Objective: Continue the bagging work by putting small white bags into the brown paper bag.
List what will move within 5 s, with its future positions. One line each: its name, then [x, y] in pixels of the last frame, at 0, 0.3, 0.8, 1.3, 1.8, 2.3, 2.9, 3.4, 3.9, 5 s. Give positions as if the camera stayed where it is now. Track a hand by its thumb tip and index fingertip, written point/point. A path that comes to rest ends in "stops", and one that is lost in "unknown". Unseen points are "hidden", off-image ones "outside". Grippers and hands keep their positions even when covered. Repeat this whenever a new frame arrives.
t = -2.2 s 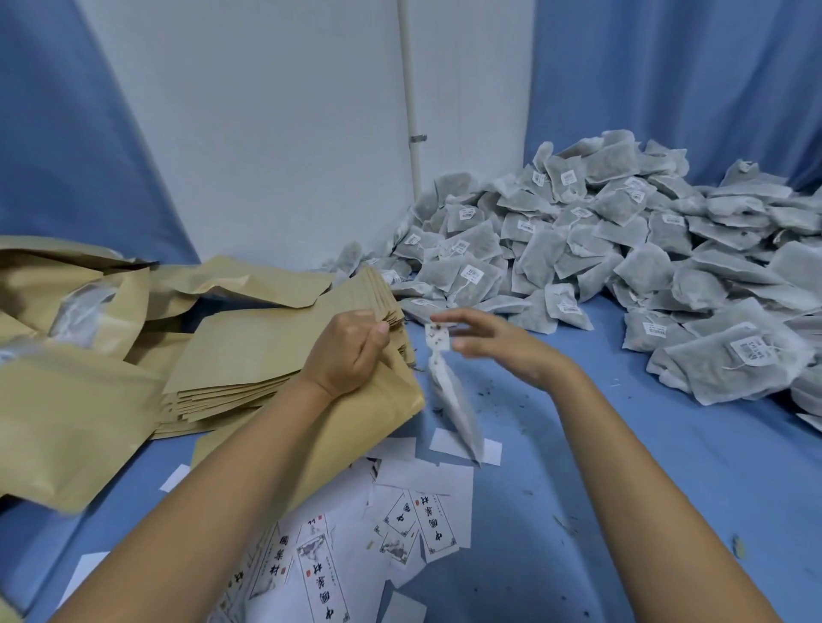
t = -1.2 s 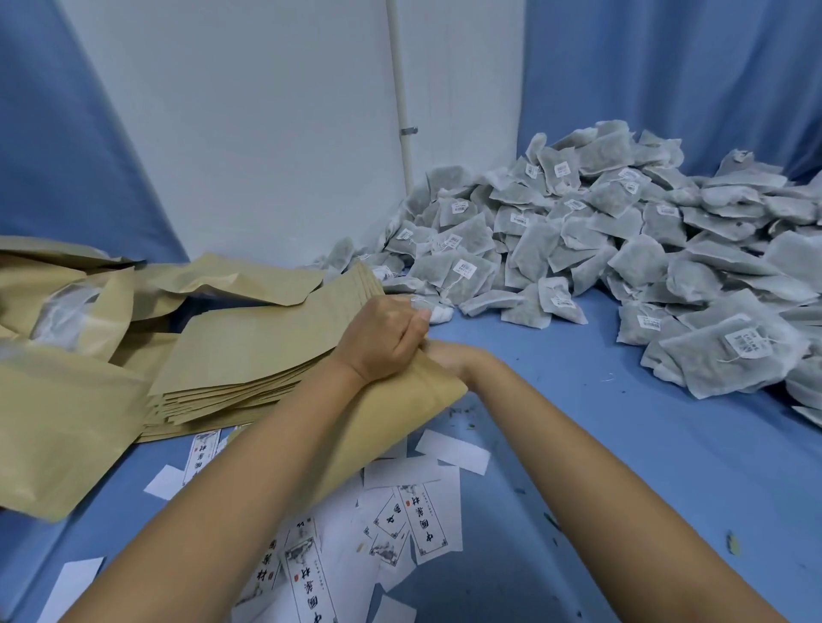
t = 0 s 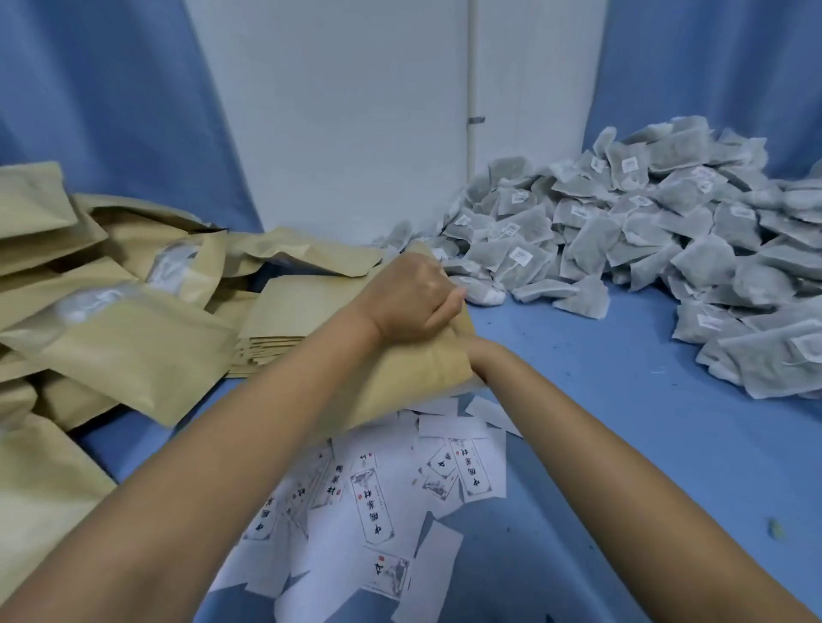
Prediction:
brown paper bag with window: [385, 372] [329, 373] [329, 385] [369, 398] [315, 369] [409, 293] [382, 304] [382, 302] [378, 300] [379, 294]
left hand: [463, 280]/[434, 305] [388, 273]/[364, 305] [387, 275]/[363, 306] [438, 295]/[410, 325] [465, 296]/[438, 324] [364, 329]/[314, 313] [374, 365]/[357, 345] [373, 364]/[355, 343] [369, 363]/[352, 343] [378, 360]/[360, 337]
right hand: [416, 329]/[407, 320] [445, 312]/[431, 307] [453, 314]/[446, 317] [407, 340]/[385, 348] [412, 244]/[395, 287] [455, 308]/[442, 300] [461, 332]/[460, 335] [455, 337]/[457, 342] [453, 335]/[454, 339] [413, 349]/[415, 352]

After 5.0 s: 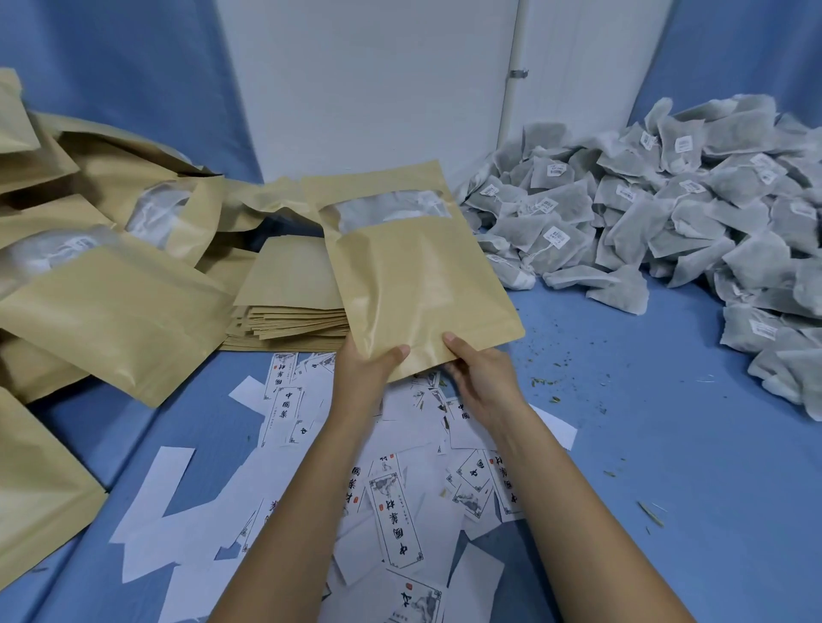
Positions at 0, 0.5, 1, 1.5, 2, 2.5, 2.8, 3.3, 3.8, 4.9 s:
brown paper bag with window: [411, 270] [420, 282] [428, 285] [435, 279] [421, 283] [417, 283] [405, 284] [172, 213] outside outside
brown paper bag with window: [290, 272] [290, 272] [290, 272] [290, 272] [290, 272] [290, 272] [290, 272] [290, 272] [290, 272] [352, 272]
left hand: [406, 347]/[386, 318] [407, 343]/[395, 324] [409, 355]/[406, 338] [391, 350]/[394, 345] [370, 348]/[367, 333] [355, 344]/[361, 335] [338, 327]/[348, 321] [99, 287]/[114, 253] outside [374, 327]/[381, 284]
right hand: [445, 337]/[447, 340] [439, 341]/[448, 354] [415, 352]/[424, 361] [444, 334]/[452, 338] [462, 327]/[471, 339] [481, 328]/[476, 341] [477, 327]/[471, 308] [290, 289]/[295, 268] outside [430, 306]/[421, 301]

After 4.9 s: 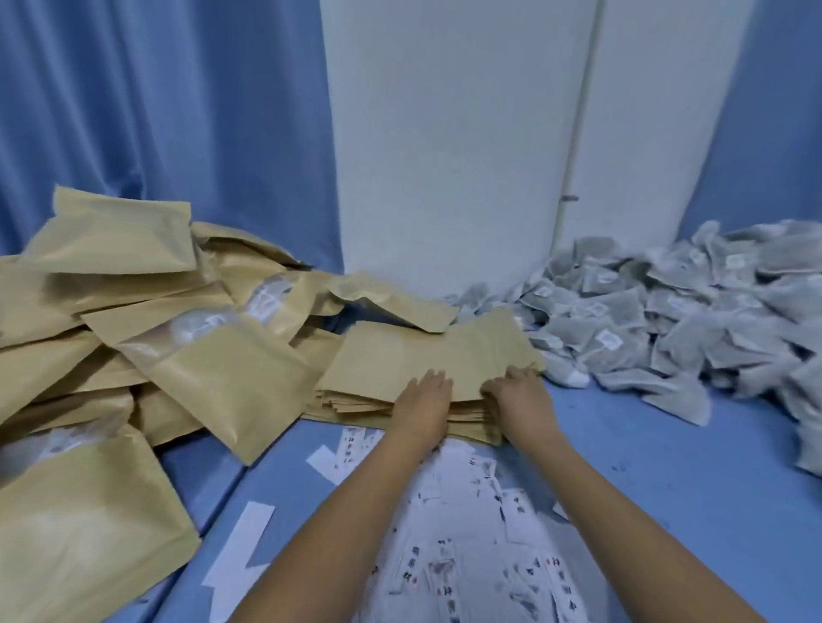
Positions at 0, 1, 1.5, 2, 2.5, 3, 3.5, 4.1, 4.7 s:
brown paper bag with window: [424, 360] [446, 488] [457, 484] [467, 477] [479, 442] [490, 422] [597, 448] [661, 460] [507, 424]
handful of white tea bags: outside outside outside outside outside outside outside [720, 448] [628, 365]
left hand: [439, 410]/[447, 372] [563, 427]/[539, 451] [572, 425]/[549, 444] [582, 440]/[593, 439] [574, 426]/[598, 444] [666, 426]/[665, 447] [723, 406]/[711, 421] [800, 446]/[815, 457] [621, 386]/[612, 395]
right hand: [491, 396]/[482, 391] [564, 448]/[537, 456] [577, 444]/[553, 456] [587, 453]/[593, 474] [607, 454]/[600, 446] [648, 458]/[619, 458] [711, 437]/[707, 441] [811, 496]/outside [708, 394]/[680, 370]

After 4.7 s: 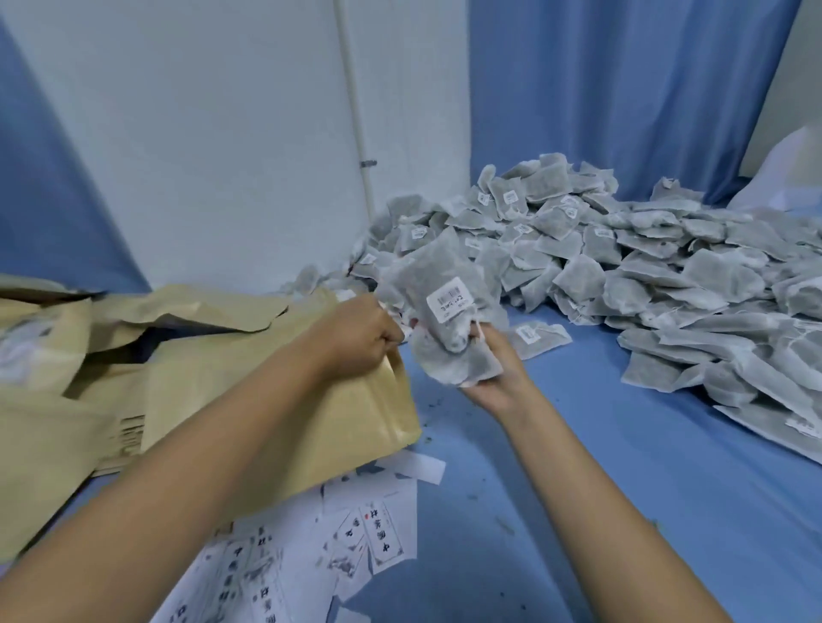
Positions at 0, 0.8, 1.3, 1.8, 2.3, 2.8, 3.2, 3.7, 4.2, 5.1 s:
brown paper bag with window: [276, 411] [302, 438] [329, 413] [328, 416] [263, 447] [172, 492] [151, 492] [182, 486] [193, 496] [272, 332]
small white tea bag: [539, 338] [539, 338] [517, 306] [470, 316] [339, 331] hidden hidden hidden hidden hidden
small white tea bag: [444, 321] [444, 321] [444, 321] [440, 324] [449, 346] stops
printed paper label: hidden hidden hidden hidden hidden hidden [285, 489] [279, 353] hidden hidden
left hand: [374, 339]/[370, 350] [350, 337]/[343, 348] [382, 325]/[382, 330] [380, 336]/[384, 336] [299, 323]/[292, 339] [220, 360]/[207, 375] [163, 369]/[154, 381] [190, 372]/[185, 381] [256, 381]/[252, 394] [258, 371]/[210, 334]
right hand: [452, 323]/[426, 308] [365, 365]/[359, 353] [510, 321]/[514, 312] [475, 324]/[480, 309] [353, 357]/[348, 335] [242, 407]/[226, 405] [271, 508]/[273, 501] [281, 348]/[283, 359] [357, 409]/[313, 442] [349, 341]/[337, 336]

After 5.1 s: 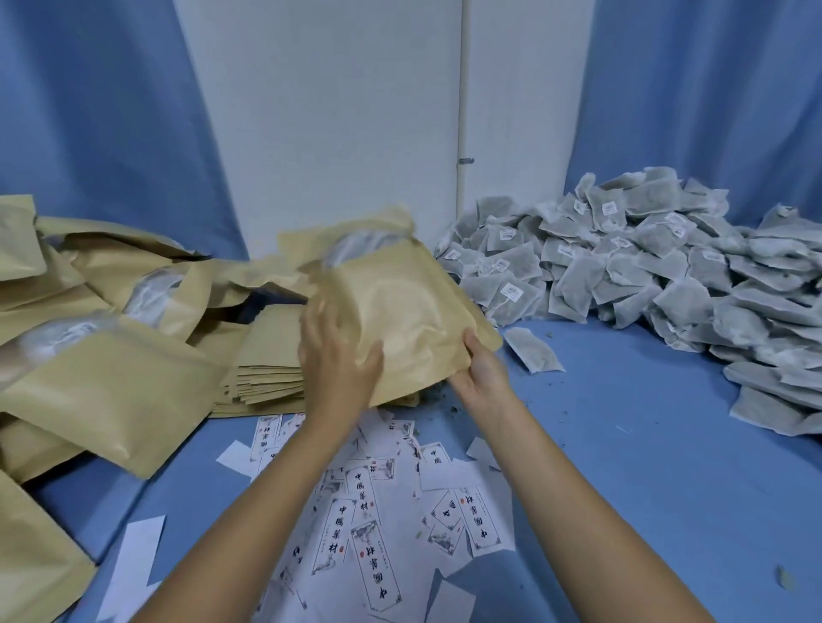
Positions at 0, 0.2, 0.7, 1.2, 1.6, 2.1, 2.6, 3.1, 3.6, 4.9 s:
brown paper bag with window: [392, 311] [406, 338] [392, 340] [392, 340] [393, 344] [393, 350] [393, 349] [396, 346] [406, 342] [386, 345]
left hand: [380, 345]/[342, 304] [384, 397]/[379, 390] [364, 414]/[353, 398] [368, 413]/[360, 401] [374, 416]/[367, 400] [382, 419]/[376, 403] [381, 403]/[377, 393] [358, 391]/[381, 397] [363, 390]/[389, 401] [319, 379]/[324, 353]
right hand: [457, 330]/[444, 324] [454, 365]/[443, 361] [459, 373]/[458, 385] [450, 380]/[455, 393] [434, 378]/[447, 397] [424, 388]/[433, 408] [404, 396]/[406, 412] [400, 407]/[419, 425] [377, 419]/[383, 425] [450, 371]/[440, 376]

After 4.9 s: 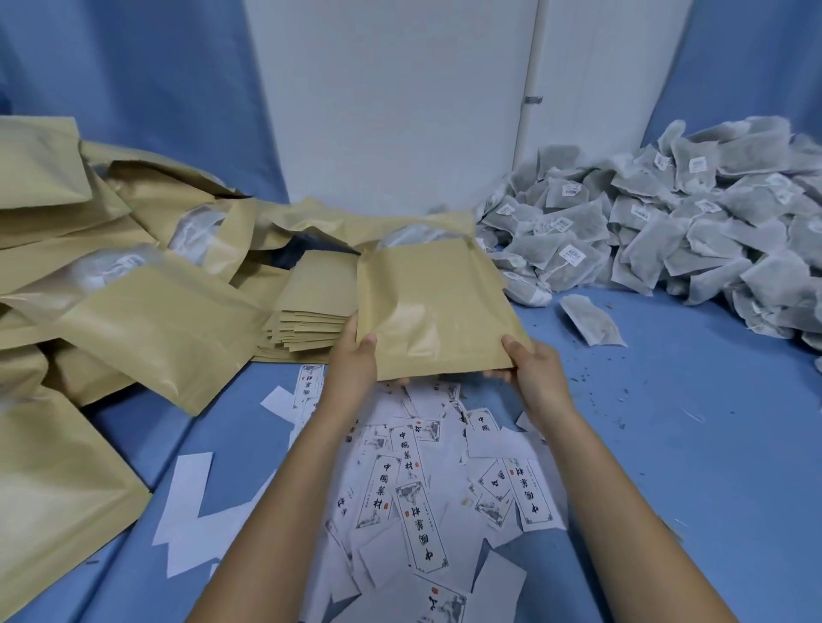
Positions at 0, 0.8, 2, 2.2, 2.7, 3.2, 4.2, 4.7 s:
brown paper bag with window: [430, 302] [90, 216] outside outside hidden hidden hidden hidden
brown paper bag: [319, 283] [319, 283] [319, 283] [319, 283] [319, 283] [319, 283] [439, 264] [509, 284]
bunch of white tea bags: hidden hidden [592, 233] [592, 233] [635, 231] [645, 253] [596, 295] [611, 296]
left hand: [367, 331]/[373, 304] outside [271, 259]/[270, 284] [449, 240]/[441, 262] [579, 221]/[566, 203] [632, 249]/[618, 253] [486, 290]/[469, 295] [487, 345]/[481, 331]
right hand: [507, 335]/[495, 340] [151, 275]/[146, 268] [265, 270]/[236, 263] [442, 258]/[421, 244] [660, 234]/[708, 213] [667, 257]/[673, 266] [622, 302]/[621, 285] [498, 302]/[494, 300]

